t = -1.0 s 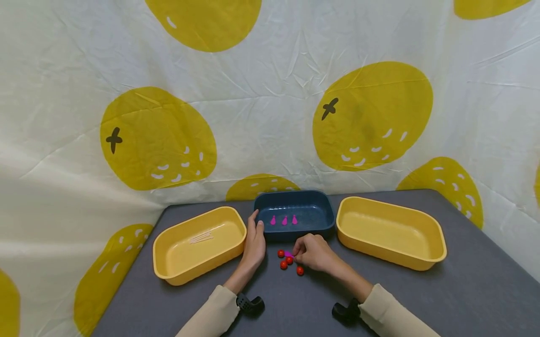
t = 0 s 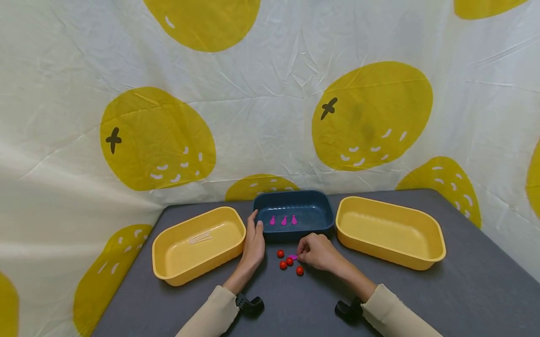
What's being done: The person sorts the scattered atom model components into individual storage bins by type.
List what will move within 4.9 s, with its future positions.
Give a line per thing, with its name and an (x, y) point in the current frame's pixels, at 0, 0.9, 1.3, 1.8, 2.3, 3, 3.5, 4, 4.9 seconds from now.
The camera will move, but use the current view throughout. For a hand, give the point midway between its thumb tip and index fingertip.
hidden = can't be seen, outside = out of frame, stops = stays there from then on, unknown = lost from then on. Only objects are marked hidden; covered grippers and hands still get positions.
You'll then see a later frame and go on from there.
magenta teardrop-shaped orbital piece: (293, 257) (296, 256) (297, 254) (297, 253) (297, 250) (299, 247) (300, 243) (302, 243) (305, 232)
right hand: (305, 259) (307, 255) (308, 253) (308, 251) (306, 248) (307, 243) (310, 239) (310, 237) (313, 227)

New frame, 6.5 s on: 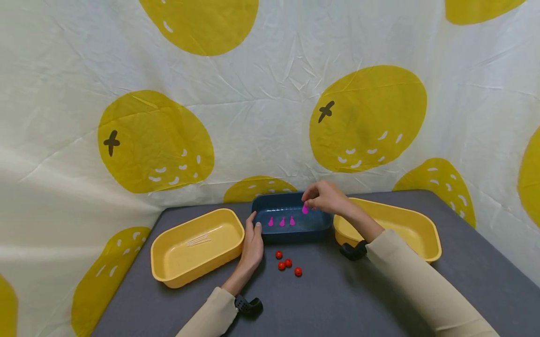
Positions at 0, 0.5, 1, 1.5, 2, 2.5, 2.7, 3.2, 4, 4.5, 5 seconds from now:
magenta teardrop-shaped orbital piece: (305, 210) (303, 207) (303, 207) (305, 211) (304, 216) (303, 220) stops
right hand: (310, 203) (308, 202) (308, 202) (311, 205) (309, 212) (309, 215) (308, 216) (308, 218) (307, 212) (309, 208) (310, 221)

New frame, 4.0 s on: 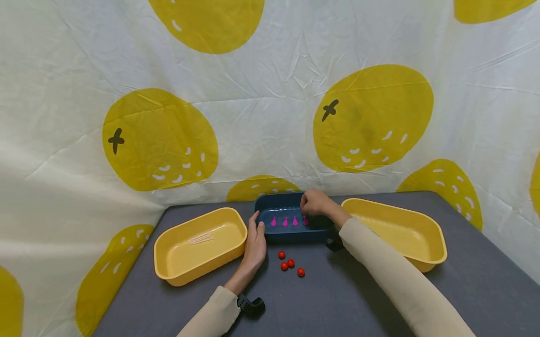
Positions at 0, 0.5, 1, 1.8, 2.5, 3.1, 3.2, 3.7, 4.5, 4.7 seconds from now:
right hand: (310, 212) (312, 208) (313, 221) (310, 251) (325, 255) (376, 222) (386, 217) (425, 203) (429, 210) (427, 211)

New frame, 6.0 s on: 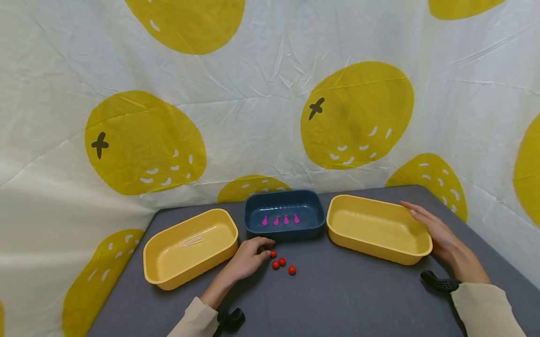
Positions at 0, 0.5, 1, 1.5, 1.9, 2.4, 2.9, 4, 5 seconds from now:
small red atom ball: (273, 254) (273, 254) (273, 254) (273, 253) (273, 253) (272, 251) (272, 252) (273, 249) (278, 242)

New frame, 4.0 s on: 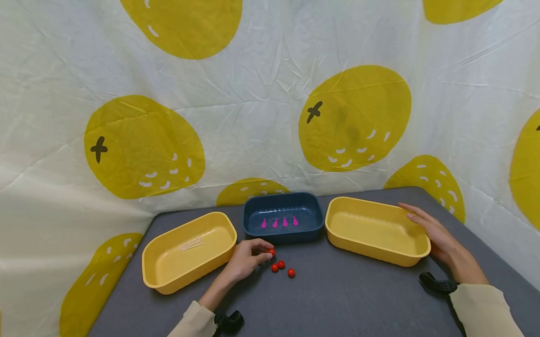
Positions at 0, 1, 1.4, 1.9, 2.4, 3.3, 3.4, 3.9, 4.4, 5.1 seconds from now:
small red atom ball: (272, 252) (276, 245) (276, 243) (273, 239) (279, 228) (300, 205) (302, 204) (313, 198) (335, 200) (361, 201)
left hand: (278, 253) (284, 245) (284, 243) (280, 239) (286, 228) (307, 205) (309, 204) (321, 198) (342, 201) (369, 203)

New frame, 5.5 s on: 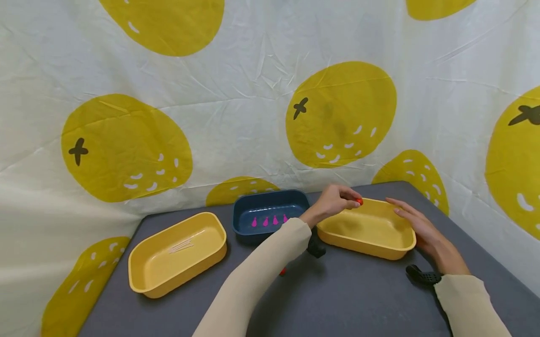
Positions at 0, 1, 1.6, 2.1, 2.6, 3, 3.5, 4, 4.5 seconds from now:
small red atom ball: (359, 201) (369, 217) (367, 226) (365, 225) (369, 217) stops
left hand: (368, 204) (377, 221) (375, 228) (373, 224) (366, 217) (352, 208) (317, 211) (283, 234) (269, 256)

